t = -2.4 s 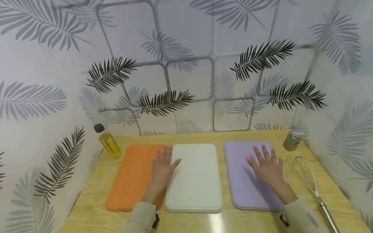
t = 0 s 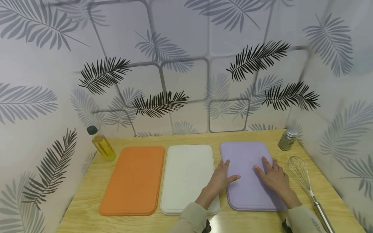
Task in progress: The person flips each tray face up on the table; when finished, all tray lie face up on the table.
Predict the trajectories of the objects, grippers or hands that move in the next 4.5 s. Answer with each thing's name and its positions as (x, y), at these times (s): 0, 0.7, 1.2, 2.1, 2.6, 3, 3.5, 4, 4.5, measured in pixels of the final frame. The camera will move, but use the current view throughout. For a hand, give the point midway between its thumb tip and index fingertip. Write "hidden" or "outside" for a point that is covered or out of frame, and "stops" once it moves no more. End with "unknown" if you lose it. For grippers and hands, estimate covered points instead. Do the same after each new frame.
purple plastic tray: (251, 173) (252, 173) (253, 172) (255, 170) (255, 169) (254, 167) (253, 166) (249, 164) (246, 162)
left hand: (231, 164) (231, 174) (231, 175) (230, 173) (237, 184) (238, 191) (240, 190) (239, 190) (239, 185)
right hand: (255, 158) (256, 158) (265, 156) (269, 151) (269, 147) (267, 143) (262, 138) (257, 134) (249, 129)

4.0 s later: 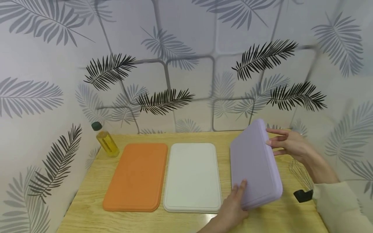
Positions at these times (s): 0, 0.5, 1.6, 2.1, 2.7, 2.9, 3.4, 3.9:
purple plastic tray: (254, 164) (250, 161) (243, 156) (239, 160) (237, 163) (238, 165) (241, 175) (248, 180)
left hand: (243, 190) (243, 184) (243, 170) (228, 167) (214, 159) (214, 158) (211, 158) (215, 165)
right hand: (262, 134) (254, 128) (241, 128) (251, 160) (250, 167) (252, 167) (258, 168) (267, 167)

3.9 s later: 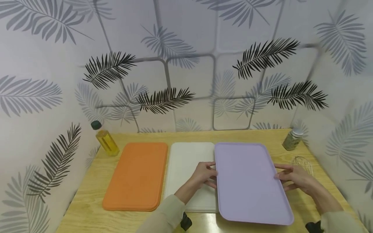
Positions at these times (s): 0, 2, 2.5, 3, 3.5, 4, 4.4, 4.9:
purple plastic tray: (249, 179) (258, 175) stops
left hand: (215, 164) (225, 168) (200, 153) (178, 159) (177, 162) (180, 162) stops

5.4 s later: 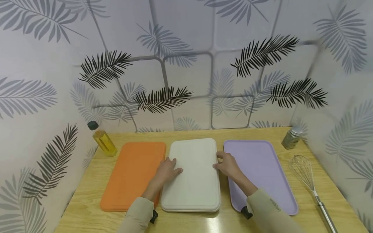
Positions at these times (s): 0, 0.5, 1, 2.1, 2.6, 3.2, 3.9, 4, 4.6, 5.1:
white plastic tray: (192, 173) (193, 172) (196, 172) (196, 170) (196, 169) (194, 167) (192, 162) (191, 162) (185, 165) (181, 167)
left hand: (180, 160) (181, 170) (184, 192) (183, 195) (185, 196) (191, 193) (195, 186) (194, 186) (184, 182) (167, 179)
right hand: (214, 155) (215, 153) (216, 150) (214, 143) (210, 138) (202, 134) (195, 132) (195, 132) (201, 152) (203, 162)

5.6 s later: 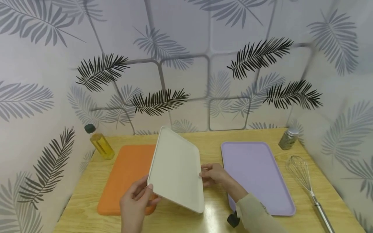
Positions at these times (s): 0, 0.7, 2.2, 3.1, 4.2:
white plastic tray: (178, 168) (180, 168) (186, 180) (188, 176) (193, 176)
left hand: (155, 176) (151, 169) (162, 167) (166, 165) (170, 166)
right hand: (200, 166) (205, 164) (213, 167) (214, 164) (216, 164)

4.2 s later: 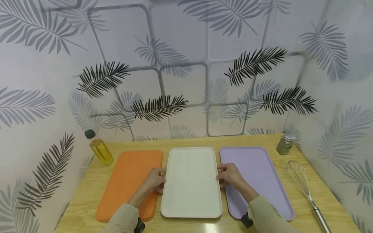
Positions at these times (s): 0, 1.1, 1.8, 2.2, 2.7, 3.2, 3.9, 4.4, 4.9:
left hand: (169, 171) (134, 162) (121, 172) (122, 172) (121, 173) (121, 173) (122, 173) stops
right hand: (215, 169) (199, 161) (174, 164) (163, 164) (160, 166) (158, 173) (162, 168) stops

